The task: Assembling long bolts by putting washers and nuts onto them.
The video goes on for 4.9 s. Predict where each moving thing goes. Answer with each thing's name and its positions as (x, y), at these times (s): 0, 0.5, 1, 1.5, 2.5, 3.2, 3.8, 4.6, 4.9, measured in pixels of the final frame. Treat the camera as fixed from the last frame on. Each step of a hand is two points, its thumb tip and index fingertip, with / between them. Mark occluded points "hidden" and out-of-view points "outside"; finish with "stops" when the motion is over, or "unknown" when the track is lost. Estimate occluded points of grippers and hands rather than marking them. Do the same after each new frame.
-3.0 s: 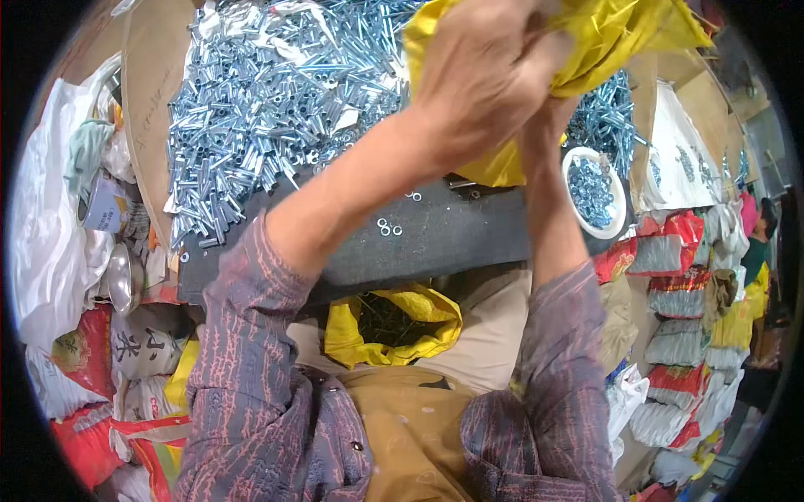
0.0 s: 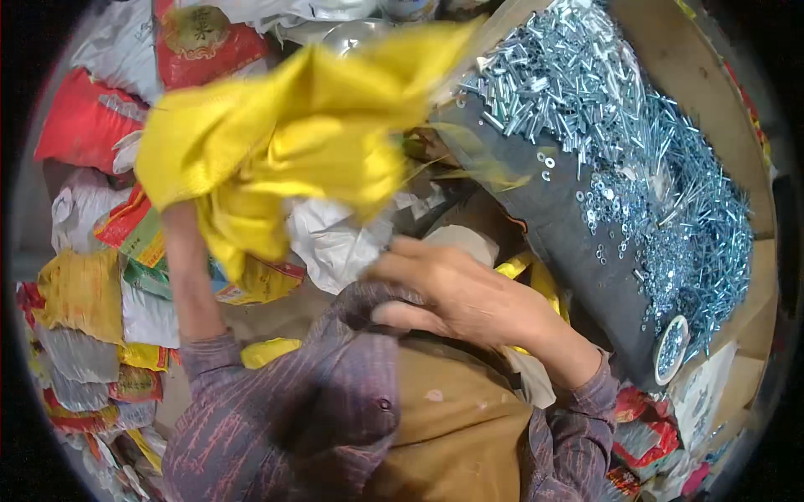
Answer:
empty yellow woven sack: (289, 144) (318, 143) (313, 156) stops
small metal hand rake: hidden hidden (691, 192) (698, 193) (679, 171) (671, 141) (670, 176) (605, 104) (637, 129)
left hand: (205, 173)/(213, 140) (323, 135)/(315, 119) (383, 162)/(384, 151) (540, 156)/(551, 144) (548, 164)/(551, 155) (547, 162)/(550, 154) (553, 171)/(554, 158) (560, 169)/(572, 122) (554, 187)/(576, 142)
right hand: (394, 313)/(383, 260) (605, 261)/(601, 251) (609, 263)/(605, 258) (674, 212)/(690, 208) (668, 220)/(676, 191) (661, 174)/(667, 150) (654, 227)/(667, 194) (592, 154)/(601, 127) (608, 181)/(628, 151)

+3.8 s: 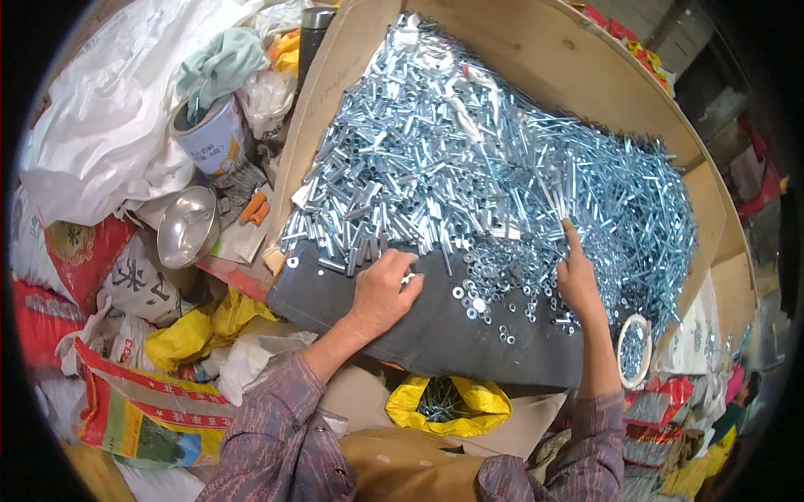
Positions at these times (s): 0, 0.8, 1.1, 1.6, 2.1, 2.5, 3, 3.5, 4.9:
small metal hand rake: (560, 205) (446, 172) (489, 184) (611, 220) stops
bunch of long steel bolts: hidden hidden hidden hidden hidden (554, 241) (562, 200) (566, 172) (570, 306)
left hand: (417, 278)/(413, 262) (423, 274)/(411, 226) (427, 290)/(429, 237) (424, 287)/(426, 237) (423, 281)/(426, 237) (418, 279)/(424, 237) (415, 277)/(423, 237) (414, 275)/(422, 236) (499, 361)/(515, 339)
right hand: (563, 262)/(567, 217) (459, 230)/(460, 190) (485, 254)/(499, 206) (589, 234)/(573, 202) (572, 240)/(559, 223) (566, 236)/(567, 221) (572, 195)/(574, 193) (582, 173)/(590, 151) (578, 286)/(574, 288)

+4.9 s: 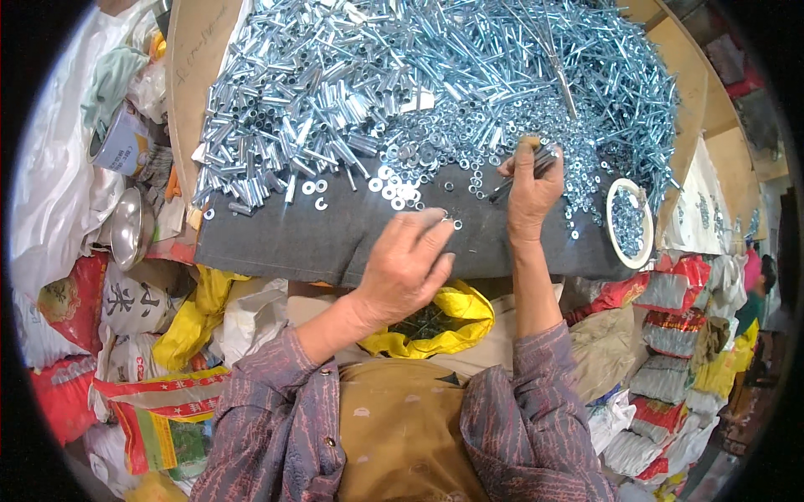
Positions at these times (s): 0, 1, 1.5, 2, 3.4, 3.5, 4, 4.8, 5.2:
bunch of long steel bolts: (525, 173) (494, 167) (469, 107) (478, 142) (532, 238) (531, 238) (533, 242) (513, 228) (475, 220)
left hand: (442, 254)/(450, 222) (472, 159)/(497, 139) (434, 98)/(428, 94) (443, 108)/(435, 108) (481, 194)/(489, 189) (480, 199)/(488, 194) (524, 206)/(517, 228) (479, 181)/(477, 183) (442, 176)/(440, 183)
right hand: (527, 146)/(525, 150) (470, 164)/(481, 148) (489, 120)/(496, 109) (491, 166)/(488, 140) (527, 240)/(515, 218) (527, 249)/(513, 229) (562, 216)/(554, 214) (512, 235)/(507, 212) (483, 235)/(479, 206)

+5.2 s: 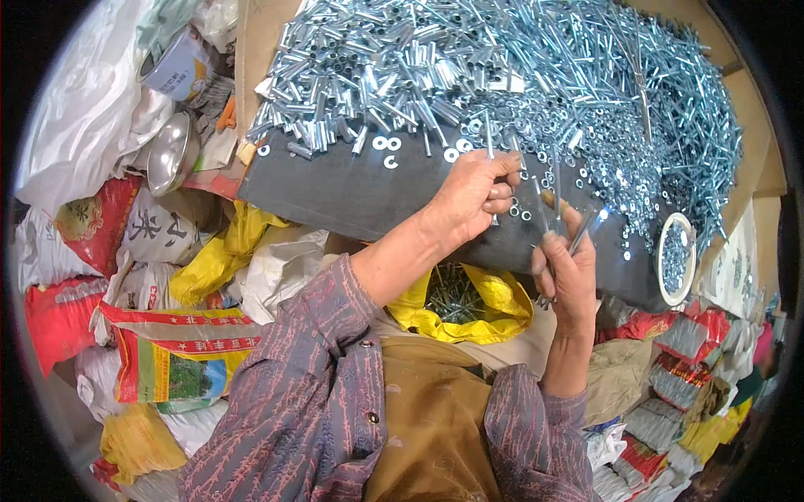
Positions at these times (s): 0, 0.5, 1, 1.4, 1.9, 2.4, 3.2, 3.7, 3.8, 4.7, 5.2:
bunch of long steel bolts: (543, 213) (521, 198) (425, 134) (440, 99) (442, 163) (440, 162) (586, 140) (555, 121) (544, 127) (381, 98) (384, 94)
left hand: (519, 161)/(515, 168) (517, 162)/(519, 173) (437, 129)/(448, 135) (436, 114)/(431, 106) (437, 173)/(441, 162) (464, 155)/(473, 162) (577, 141)/(573, 139) (570, 153)/(562, 153) (561, 164)/(556, 163) (390, 127)/(363, 123) (397, 119)/(386, 124)
right hand: (549, 230)/(548, 200) (537, 193)/(533, 182) (558, 173)/(546, 161) (540, 182)/(530, 169) (516, 218)/(508, 193) (492, 174)/(487, 150) (592, 200)/(592, 184) (563, 212)/(571, 185) (559, 210)/(564, 182) (537, 187)/(529, 176) (509, 203)/(505, 177)

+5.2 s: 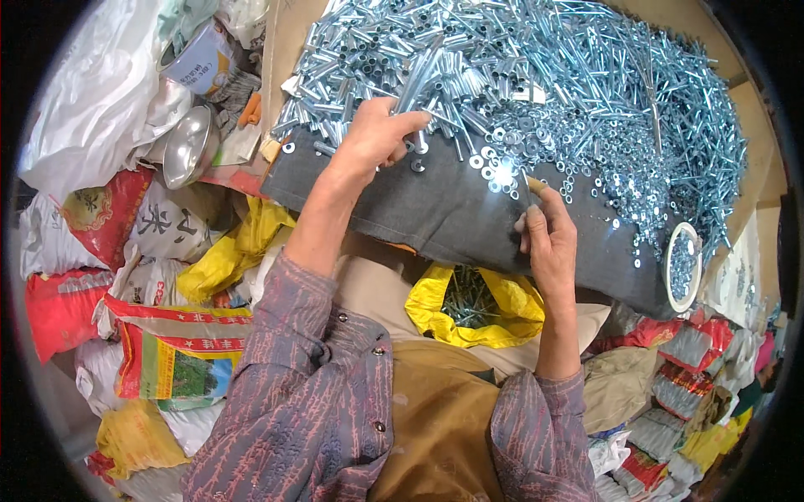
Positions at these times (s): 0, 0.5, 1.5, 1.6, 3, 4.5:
bunch of long steel bolts: (412, 98) (448, 140) (475, 200) (474, 195) (440, 184) (428, 198)
left hand: (424, 123)/(413, 128) (472, 156)/(468, 164) (484, 241)/(477, 243) (484, 236)/(477, 237) (463, 198)/(460, 208) (453, 225)/(452, 220)
right hand: (530, 209)/(527, 184) (500, 227)/(491, 198) (513, 269)/(507, 250) (512, 269)/(507, 250) (492, 209)/(507, 182) (493, 192)/(498, 181)

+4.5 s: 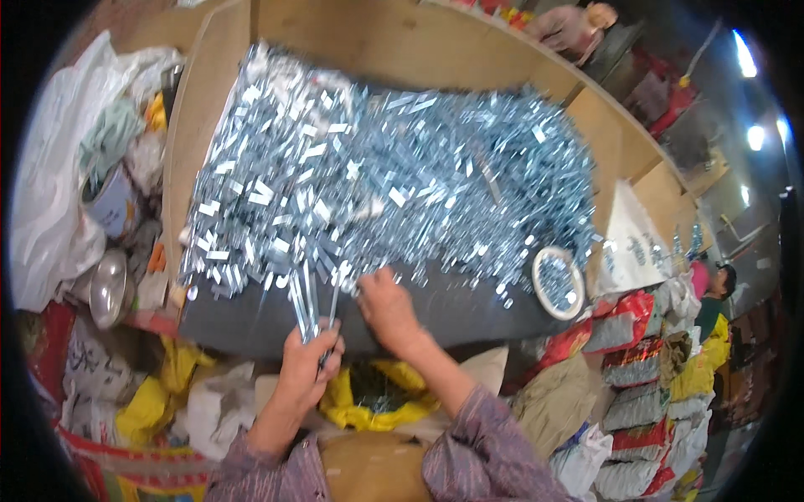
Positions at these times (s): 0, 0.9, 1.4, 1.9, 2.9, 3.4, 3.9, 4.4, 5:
bunch of long steel bolts: (310, 314) (346, 326) (359, 326) (355, 334) (360, 335) (368, 341) (372, 338) (386, 336) (382, 344)
left hand: (335, 330)/(334, 326) (369, 346)/(367, 344) (375, 353)/(372, 348) (372, 361)/(366, 353) (378, 363)/(372, 356) (376, 376)/(372, 369) (379, 369)/(370, 362) (395, 370)/(388, 362) (395, 368)/(391, 364)
right hand: (365, 294)/(366, 285) (400, 285)/(397, 283) (415, 288)/(416, 275) (397, 317)/(394, 299) (460, 276)/(462, 275) (426, 326)/(426, 320) (433, 324)/(426, 316) (436, 327)/(433, 319) (421, 350)/(420, 339)

